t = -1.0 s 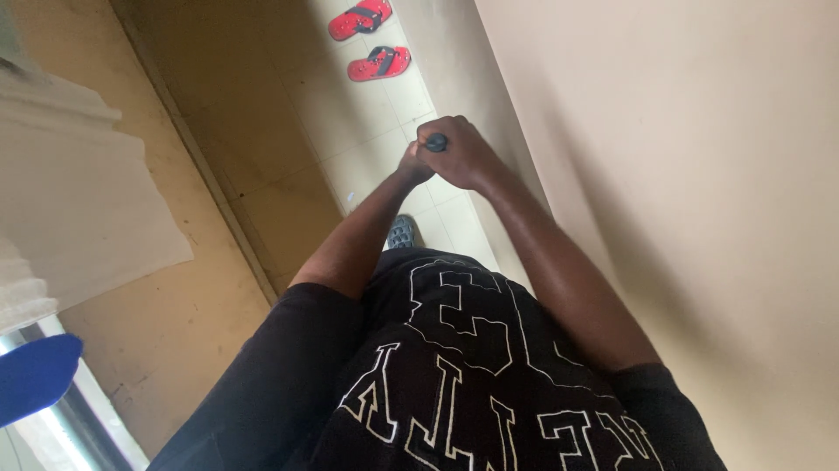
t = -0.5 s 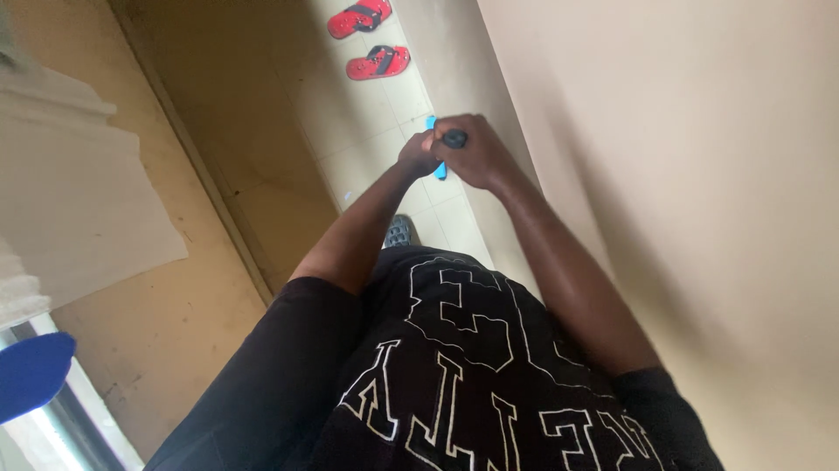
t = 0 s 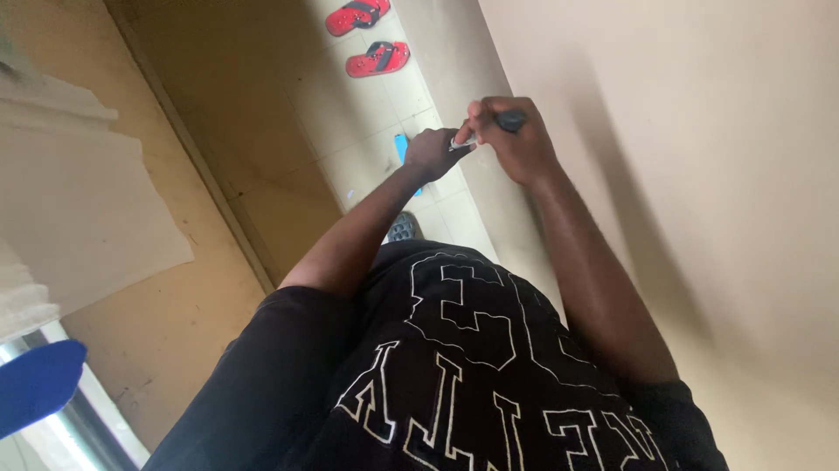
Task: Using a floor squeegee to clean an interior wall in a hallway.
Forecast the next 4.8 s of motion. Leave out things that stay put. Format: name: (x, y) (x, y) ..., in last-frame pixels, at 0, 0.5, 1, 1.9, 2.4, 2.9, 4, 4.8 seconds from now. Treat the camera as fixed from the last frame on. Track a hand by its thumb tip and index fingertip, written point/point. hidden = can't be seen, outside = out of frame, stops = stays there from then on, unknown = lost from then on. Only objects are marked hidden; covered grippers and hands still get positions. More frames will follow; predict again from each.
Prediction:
long-handled floor squeegee with blue head: (459, 143) (424, 158) (438, 151) (432, 164) (483, 193) (484, 158) (434, 117) (416, 124)
left hand: (474, 150)/(462, 144) (430, 170)/(421, 164) (440, 159)/(427, 157) (432, 167)/(419, 168) (495, 201)/(485, 198) (494, 168)/(483, 173) (446, 122)/(442, 123) (419, 133)/(419, 133)
right hand: (469, 112)/(468, 134) (407, 146)/(417, 167) (438, 126)/(439, 153) (434, 135)/(431, 156) (480, 131)/(496, 159) (491, 106)/(485, 137) (441, 111)/(434, 111) (429, 99)/(422, 111)

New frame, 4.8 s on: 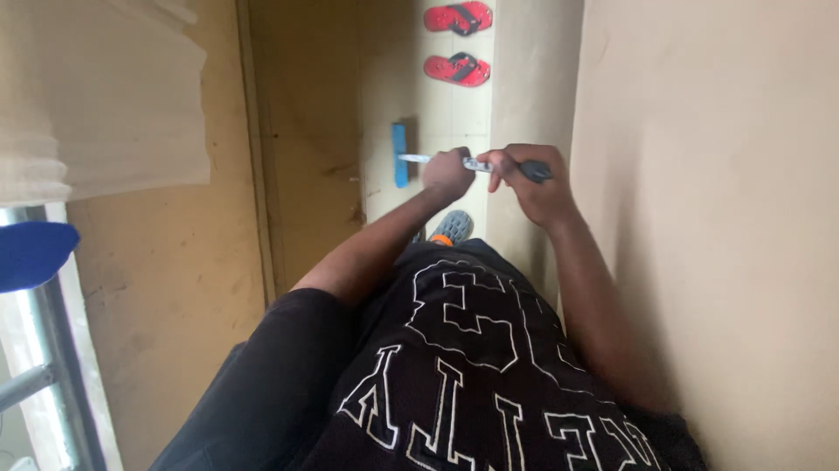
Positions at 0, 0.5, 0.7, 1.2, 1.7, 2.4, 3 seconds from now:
long-handled floor squeegee with blue head: (467, 162) (478, 158) (492, 153) (479, 114) (506, 84) (467, 71) (421, 68)
left hand: (465, 165)/(465, 163) (481, 165)/(471, 159) (492, 156)/(482, 154) (485, 131)/(474, 140) (512, 112)/(508, 110) (486, 93)/(476, 85) (438, 90)/(426, 85)
right hand: (490, 158)/(479, 163) (491, 147)/(495, 170) (524, 134)/(517, 157) (483, 109)/(479, 108) (519, 51)/(514, 68) (470, 18)/(470, 51) (423, 29)/(424, 55)

